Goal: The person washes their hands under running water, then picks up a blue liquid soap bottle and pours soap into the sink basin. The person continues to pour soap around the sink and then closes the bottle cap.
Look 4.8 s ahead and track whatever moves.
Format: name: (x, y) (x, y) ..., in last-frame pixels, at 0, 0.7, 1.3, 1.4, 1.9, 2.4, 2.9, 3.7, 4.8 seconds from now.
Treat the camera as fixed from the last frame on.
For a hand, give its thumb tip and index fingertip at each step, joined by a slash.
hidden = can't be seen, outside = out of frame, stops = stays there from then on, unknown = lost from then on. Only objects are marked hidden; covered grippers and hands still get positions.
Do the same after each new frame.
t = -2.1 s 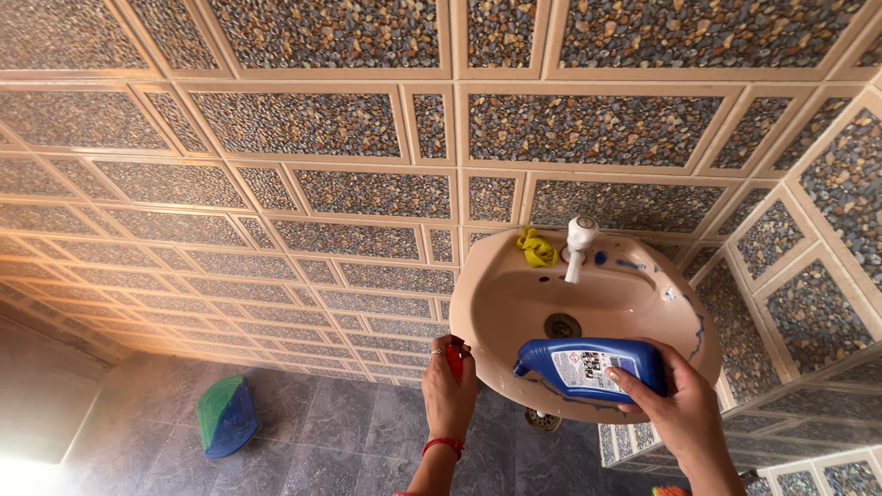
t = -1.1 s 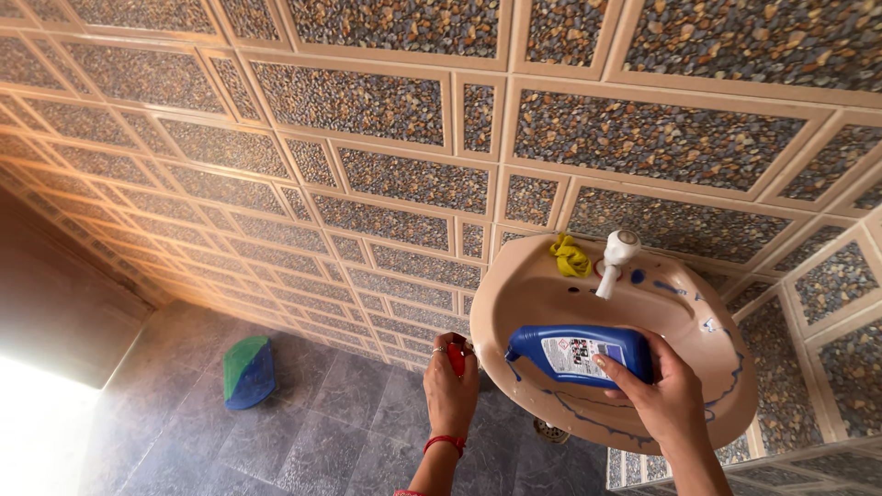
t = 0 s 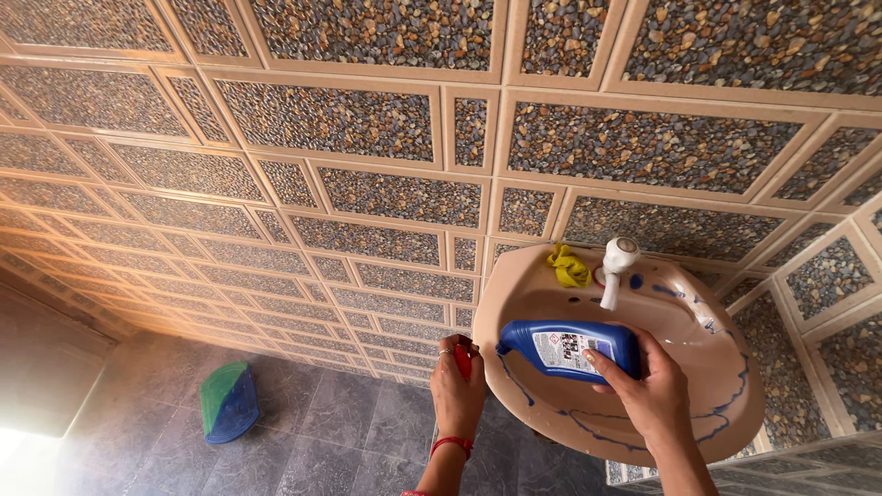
blue liquid soap bottle: (569, 350) (563, 326) (566, 309) (565, 308) (567, 300) (572, 286) (576, 280) (581, 268) (600, 285)
left hand: (473, 352)/(464, 341) (460, 351)/(450, 340) (461, 348)/(451, 337) (460, 347)/(451, 337) (455, 347)/(448, 337) (456, 343)/(450, 333) (460, 341)/(456, 330) (464, 338)/(459, 329) (477, 339)/(472, 328)
right hand: (591, 354)/(604, 331) (582, 327)/(597, 308) (584, 310)/(599, 293) (584, 308)/(599, 290) (583, 300)/(600, 288) (587, 286)/(606, 276) (589, 279)/(609, 271) (593, 266)/(615, 255) (612, 285)/(633, 275)

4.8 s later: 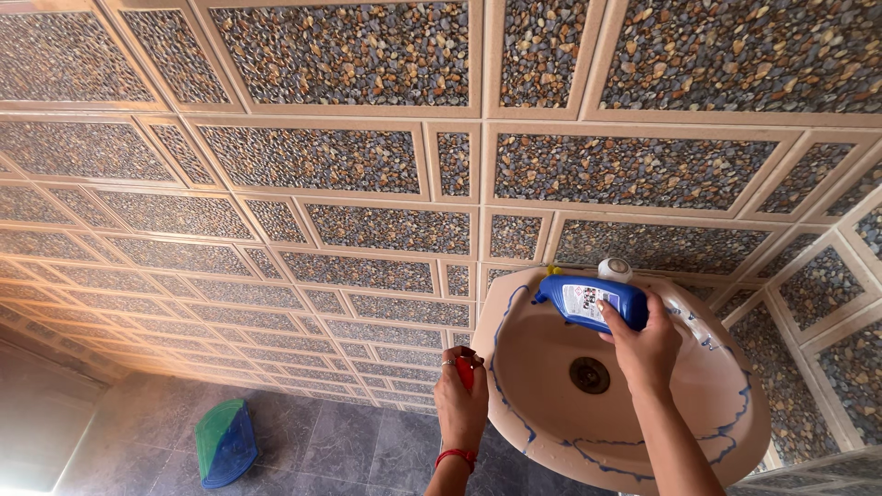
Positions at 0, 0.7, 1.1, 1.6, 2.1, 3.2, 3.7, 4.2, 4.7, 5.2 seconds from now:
blue liquid soap bottle: (593, 303) (590, 292) (601, 310) (602, 335) (584, 331) (566, 348) (563, 363) (574, 380) (583, 421) (598, 446)
red bottle cap: (466, 372) (464, 372) (477, 373) (492, 379) (486, 385) (471, 392) (473, 394) (471, 401) stops
left hand: (475, 364)/(469, 353) (474, 365)/(467, 356) (488, 367)/(482, 357) (502, 372)/(495, 362) (498, 376)/(490, 365) (482, 384)/(473, 371) (486, 387)/(475, 374) (481, 392)/(474, 379) stops
right hand: (604, 303)/(625, 292) (601, 288)/(621, 280) (612, 311)/(634, 297) (613, 336)/(637, 322) (593, 331)/(613, 315) (577, 351)/(596, 332) (574, 366)/(592, 342) (588, 383)/(606, 358) (600, 425)/(621, 402) (614, 453)/(636, 430)

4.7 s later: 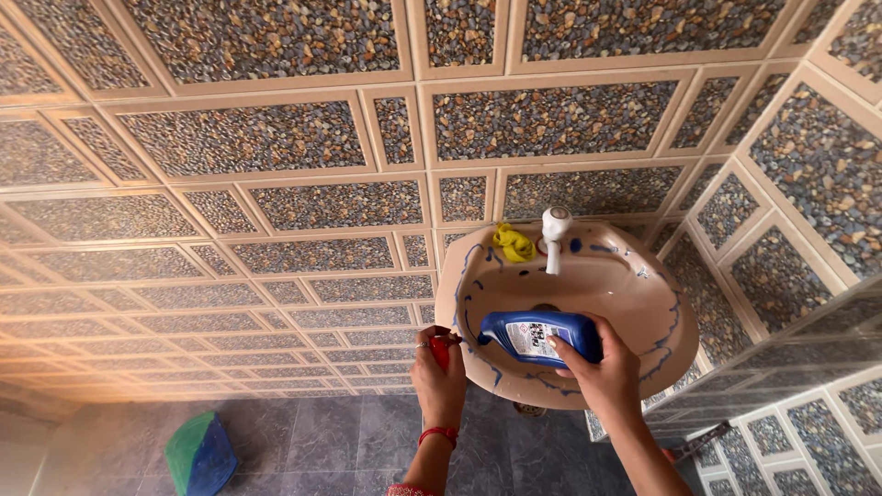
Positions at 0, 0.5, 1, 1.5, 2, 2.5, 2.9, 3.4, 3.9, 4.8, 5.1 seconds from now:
blue liquid soap bottle: (540, 339) (554, 357) (575, 367) (600, 374) (629, 376) (649, 370) (665, 365) (691, 343) (693, 308) (636, 279) (624, 281)
red bottle cap: (440, 350) (438, 348) (451, 345) (465, 342) (474, 339) (477, 337) (479, 336) (485, 333) (485, 328) (472, 319) (469, 319)
left hand: (450, 342)/(443, 330) (449, 341)/(443, 330) (462, 337)/(457, 327) (475, 335)/(462, 321) (485, 333)/(473, 320) (488, 332)/(477, 320) (490, 331)/(481, 319) (496, 327)/(485, 315) (493, 322)/(481, 310) (481, 311)/(468, 301) (479, 309)/(467, 300)
right hand: (554, 339)/(570, 318) (568, 358)/(584, 337) (592, 369)/(605, 348) (619, 378)/(633, 357) (649, 380)/(664, 359) (668, 376)/(685, 354) (685, 370)/(703, 350) (709, 348)/(729, 332) (709, 310)/(731, 299) (651, 279)/(667, 269) (641, 283)/(656, 275)

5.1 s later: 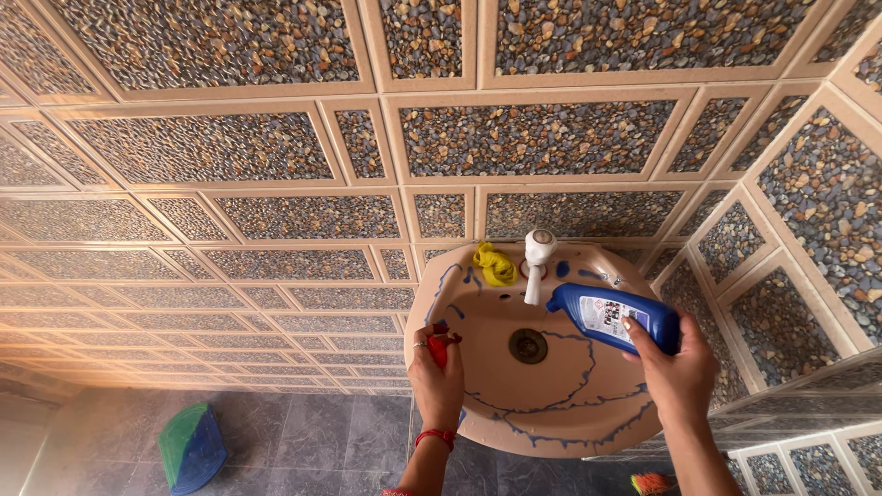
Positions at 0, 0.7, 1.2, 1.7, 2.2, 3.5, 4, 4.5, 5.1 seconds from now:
blue liquid soap bottle: (613, 318) (602, 338) (586, 345) (569, 322) (564, 307) (517, 277) (524, 275) (516, 283) (499, 296)
red bottle cap: (438, 349) (435, 355) (430, 359) (421, 359) (417, 357) (408, 358) stops
left hand: (449, 339)/(438, 327) (447, 346)/(434, 334) (441, 352)/(434, 339) (432, 351)/(426, 339) (428, 347)/(423, 337) (418, 345)/(411, 337) stops
right hand: (632, 323)/(651, 314) (620, 342)/(640, 320) (603, 350)/(622, 332) (582, 326)/(607, 307) (574, 311)/(600, 291) (528, 279)/(551, 263) (531, 278)/(555, 262) (525, 286)/(550, 266) (510, 299)/(530, 277)

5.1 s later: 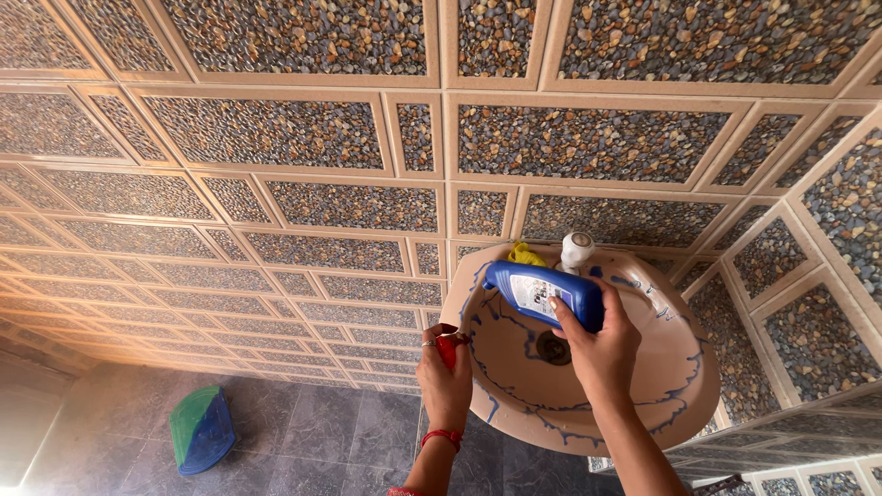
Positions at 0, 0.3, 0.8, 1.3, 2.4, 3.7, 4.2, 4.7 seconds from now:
blue liquid soap bottle: (544, 296) (536, 302) (529, 304) (537, 336) (595, 404) (607, 377) (642, 396) (672, 404)
red bottle cap: (446, 349) (448, 352) (446, 359) (445, 372) (458, 389) (470, 377) (490, 375) (499, 375)
left hand: (459, 338)/(450, 329) (459, 343)/(450, 332) (459, 350)/(448, 336) (456, 362)/(446, 351) (469, 379)/(462, 365) (482, 372)/(470, 353) (503, 373)/(492, 354) (512, 371)/(501, 352)
right hand: (556, 300)/(577, 280) (547, 306)/(566, 286) (539, 306)/(561, 285) (551, 340)/(571, 312) (608, 411)/(630, 381) (618, 384)/(642, 362) (659, 403)/(682, 373) (683, 408)/(708, 379)

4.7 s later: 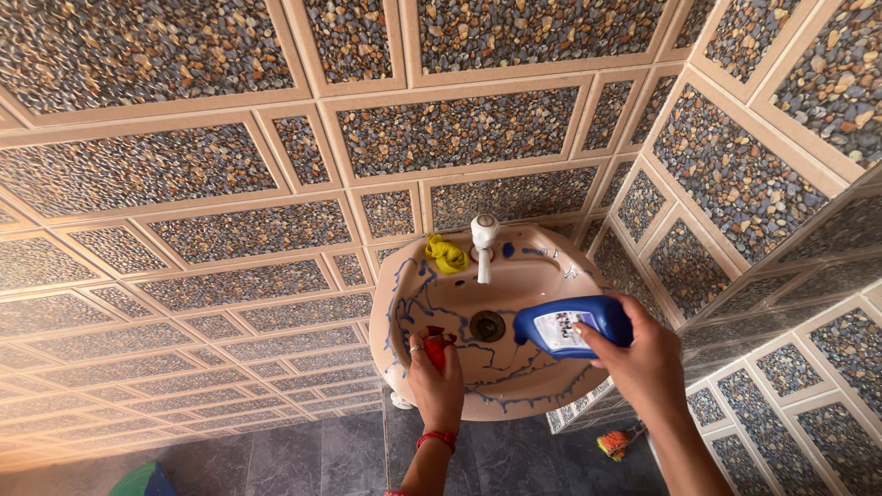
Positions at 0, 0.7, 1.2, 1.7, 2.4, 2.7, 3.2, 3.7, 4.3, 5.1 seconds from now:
blue liquid soap bottle: (573, 328) (609, 320) (622, 298) (604, 259) (559, 253) (552, 253) (539, 259) (537, 237) (517, 218) (536, 211)
red bottle cap: (436, 350) (443, 346) (444, 339) (435, 340) (422, 345) (421, 346) (412, 347) (406, 349) (397, 352) (399, 350)
left hand: (446, 343)/(433, 329) (453, 338)/(442, 325) (455, 330)/(446, 319) (444, 333)/(433, 320) (430, 339)/(421, 327) (429, 339)/(415, 326) (419, 341)/(407, 326) (414, 342)/(404, 328) stops
right hand: (581, 328)/(596, 300) (614, 320)/(638, 299) (629, 298)/(659, 283) (609, 260)/(636, 247) (569, 252)/(591, 239) (559, 253)/(581, 242) (551, 257)/(569, 244) (546, 233)/(566, 220) (524, 214)/(545, 196) (539, 208)/(562, 192)

